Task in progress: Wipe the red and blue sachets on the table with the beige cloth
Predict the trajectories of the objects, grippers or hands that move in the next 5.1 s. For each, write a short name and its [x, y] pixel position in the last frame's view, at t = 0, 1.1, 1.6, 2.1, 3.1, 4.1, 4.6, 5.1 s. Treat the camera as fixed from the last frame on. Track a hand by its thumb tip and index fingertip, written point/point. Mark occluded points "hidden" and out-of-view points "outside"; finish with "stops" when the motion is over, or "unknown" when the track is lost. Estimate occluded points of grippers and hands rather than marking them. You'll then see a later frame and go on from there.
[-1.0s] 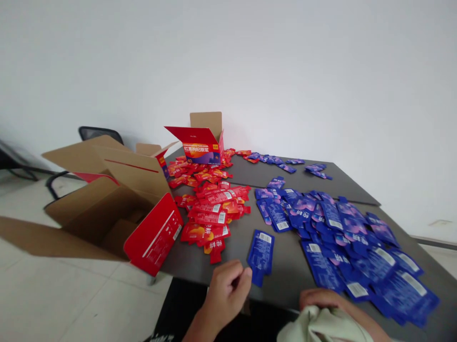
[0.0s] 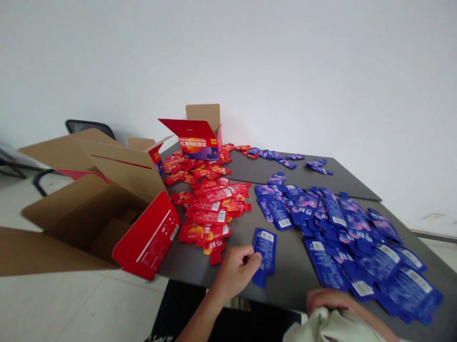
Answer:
beige cloth: [330, 329] [332, 326] [332, 328] [332, 330] outside outside outside outside
left hand: [259, 254]/[249, 269] [260, 253]/[249, 267] [259, 253]/[249, 266] [259, 252]/[249, 266] [259, 250]/[246, 264] [258, 250]/[243, 262] [258, 250]/[244, 262] [264, 262]/[257, 271]
right hand: [337, 330]/[315, 312] [346, 335]/[317, 308] unknown

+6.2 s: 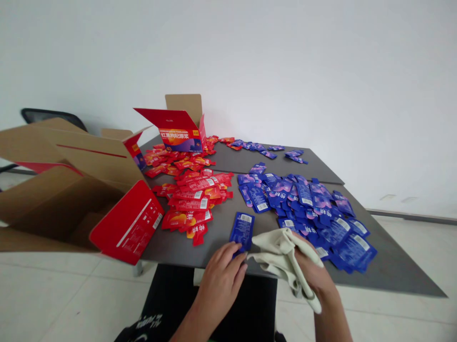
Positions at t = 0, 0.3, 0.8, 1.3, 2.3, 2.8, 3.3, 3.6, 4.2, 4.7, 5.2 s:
beige cloth: [283, 258] [269, 238] [241, 217] [241, 231] [241, 230] [258, 220] [285, 238] [288, 238] [282, 236] [276, 239] [253, 246]
blue sachet: [241, 232] [239, 235] [241, 237] [239, 246] [236, 246] [242, 231] [244, 224] [243, 231] [238, 237] [238, 236] [234, 238]
left hand: [243, 265]/[248, 255] [244, 274]/[248, 257] [242, 272]/[248, 257] [242, 272]/[247, 258] [242, 272]/[248, 259] [253, 257]/[248, 251] [246, 238]/[242, 223] [236, 236]/[235, 216] [238, 274]/[244, 261] [233, 273]/[239, 260] [232, 274]/[240, 266]
right hand: [285, 246]/[279, 233] [266, 233]/[262, 216] [245, 213]/[233, 208] [242, 230]/[231, 223] [244, 229]/[233, 217] [260, 213]/[255, 200] [291, 233]/[288, 223] [292, 231]/[288, 222] [287, 230]/[286, 218] [280, 232]/[277, 219] [253, 244]/[247, 228]

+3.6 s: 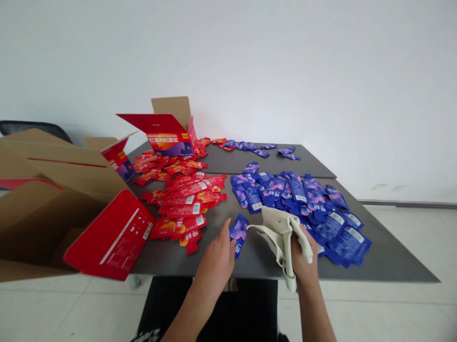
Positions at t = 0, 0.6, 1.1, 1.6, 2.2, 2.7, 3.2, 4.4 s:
beige cloth: [283, 237] [277, 236] [271, 239] [247, 250] [246, 225] [272, 252] [278, 264] [273, 262]
blue sachet: [238, 234] [233, 240] [233, 240] [228, 242] [230, 242] [239, 229] [246, 217] hidden
left hand: [230, 239]/[229, 219] [235, 280]/[240, 265] [229, 279]/[235, 265] [228, 281]/[236, 271] [235, 272]/[235, 274] [239, 246]/[235, 236] [241, 223]/[238, 227] [277, 194]/[284, 185]
right hand: [286, 230]/[282, 221] [282, 230]/[280, 217] [274, 232]/[271, 219] [247, 247]/[240, 232] [251, 221]/[240, 207] [276, 248]/[274, 235] [277, 255]/[269, 249] [276, 258]/[266, 252]

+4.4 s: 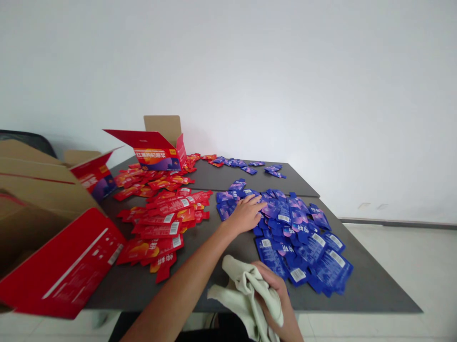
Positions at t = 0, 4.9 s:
beige cloth: [246, 293] outside
left hand: [260, 213]/[267, 204] [202, 305]/[212, 303]
right hand: [249, 288]/[241, 280] outside/[284, 327]

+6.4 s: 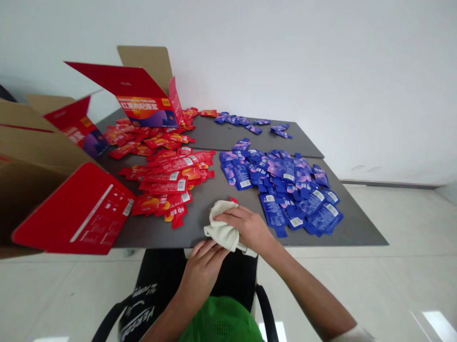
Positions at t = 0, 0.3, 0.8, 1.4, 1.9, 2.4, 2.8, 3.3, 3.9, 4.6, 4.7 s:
beige cloth: [224, 227] [233, 204] [236, 202] [231, 215] [235, 208] [239, 201] [264, 235] [264, 238] [264, 242] stops
red sachet: [233, 202] [224, 228] [224, 225] [220, 232] [223, 228] [224, 223] [228, 220] [231, 215] [214, 186] [157, 166] [157, 166]
left hand: [222, 253]/[232, 251] [223, 253]/[234, 248] [221, 252]/[234, 248] [222, 254]/[232, 251] [221, 253]/[232, 250] [225, 250]/[232, 244] [229, 218]/[220, 201] [232, 213]/[230, 214] [205, 191]/[211, 185] [161, 173]/[169, 172] [160, 175]/[168, 174]
right hand: [223, 227]/[213, 219] [235, 204]/[225, 193] [238, 202]/[228, 191] [233, 215]/[223, 202] [237, 207]/[226, 195] [242, 200]/[233, 188] [267, 231]/[264, 221] [268, 235]/[265, 223] [269, 237]/[265, 225] [268, 239]/[263, 227] [269, 239]/[264, 228]

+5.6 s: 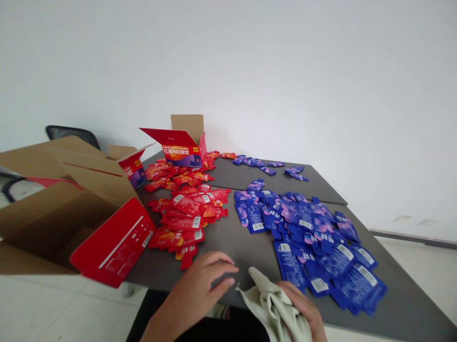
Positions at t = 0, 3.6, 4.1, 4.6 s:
beige cloth: [275, 309] [267, 290] [270, 292] [273, 293]
blue sachet: hidden [299, 159] [396, 225] outside
left hand: [231, 280]/[240, 273] [299, 164]/[300, 160] [396, 241]/[401, 237] outside
right hand: [279, 308]/[269, 292] [267, 292]/[261, 285] unknown

